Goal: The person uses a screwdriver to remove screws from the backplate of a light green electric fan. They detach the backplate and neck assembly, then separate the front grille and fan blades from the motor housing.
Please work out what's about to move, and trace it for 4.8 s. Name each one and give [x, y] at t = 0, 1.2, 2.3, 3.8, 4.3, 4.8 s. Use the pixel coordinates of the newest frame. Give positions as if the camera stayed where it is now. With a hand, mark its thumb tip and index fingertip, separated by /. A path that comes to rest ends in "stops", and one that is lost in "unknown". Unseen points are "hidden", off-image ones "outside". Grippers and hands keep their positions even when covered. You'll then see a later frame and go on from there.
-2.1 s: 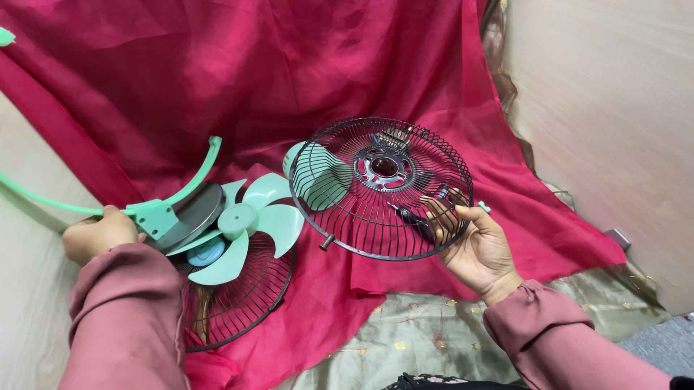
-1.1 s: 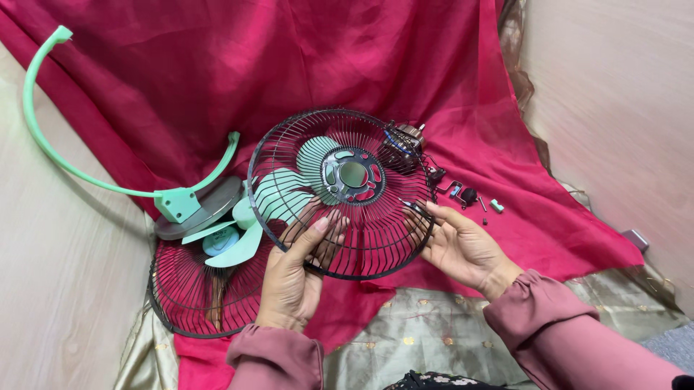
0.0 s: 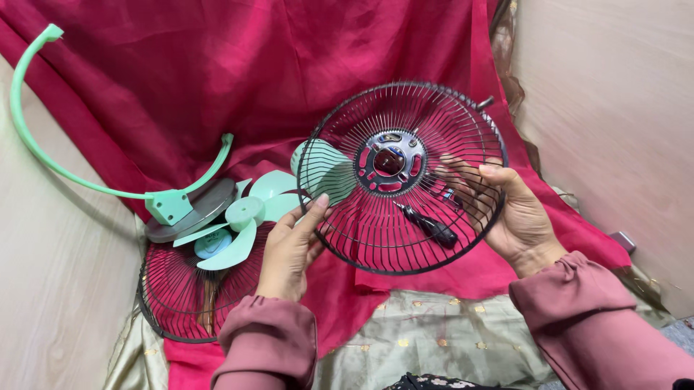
black wire rear fan grille with open hub: [395, 169] [319, 197] [295, 197] [310, 211] [308, 207] [299, 218]
left hand: [322, 206]/[317, 208] [233, 215]/[288, 178] [245, 214]/[273, 181] [203, 229]/[277, 190] [189, 241]/[275, 211] [257, 240]/[288, 229]
right hand: [491, 170]/[472, 162] [406, 211]/[390, 214] [394, 146]/[398, 142] [385, 217]/[378, 217] [382, 220]/[372, 220] [361, 241]/[353, 236]

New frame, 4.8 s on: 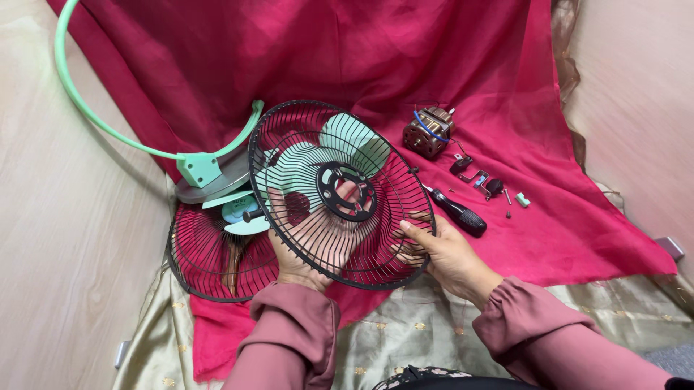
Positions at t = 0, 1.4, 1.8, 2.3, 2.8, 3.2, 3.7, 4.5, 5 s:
black wire rear fan grille with open hub: [345, 193] [350, 187] [381, 190] [404, 164] [358, 191] [325, 220] [324, 238] [335, 253] [335, 253]
light green five-blade fan propeller: [271, 182] [271, 182] [277, 187] [263, 164] [81, 82] [253, 113] [296, 119] [285, 122] [298, 116]
left hand: [300, 211]/[333, 202] [273, 200]/[268, 202] [280, 223]/[261, 178] [243, 191]/[250, 163] [117, 116]/[93, 83] [259, 148]/[248, 113] [293, 155]/[284, 124] [287, 166]/[282, 141] [298, 163]/[299, 141]
right hand: [407, 223]/[397, 216] [424, 193]/[415, 189] [454, 204]/[447, 201] [465, 198]/[459, 196] [429, 207]/[428, 199] [394, 213]/[392, 206] [376, 248]/[407, 199] [447, 145]/[462, 127] [417, 137]/[450, 98]

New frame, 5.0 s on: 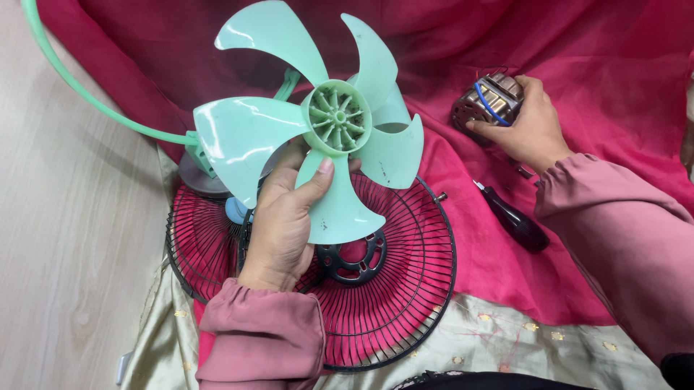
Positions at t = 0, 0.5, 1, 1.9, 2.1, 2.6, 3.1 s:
light green five-blade fan propeller: [336, 118] [339, 120] [369, 112] [451, 142] [476, 137] [495, 146] [464, 142]
metal fan motor with wired capacitor: [488, 107] [525, 122] [603, 113] [599, 150] [640, 188] [663, 188] [638, 212]
left hand: [330, 161]/[333, 130] [328, 160]/[326, 126] [357, 157]/[360, 119] [436, 210]/[438, 150] [452, 211]/[448, 164] [485, 213]/[477, 170] [429, 188]/[426, 163]
right hand: [472, 126]/[520, 78] [518, 134]/[542, 101] outside/[575, 81] outside/[549, 110] outside/[556, 116] outside/[559, 115] outside/[576, 123]

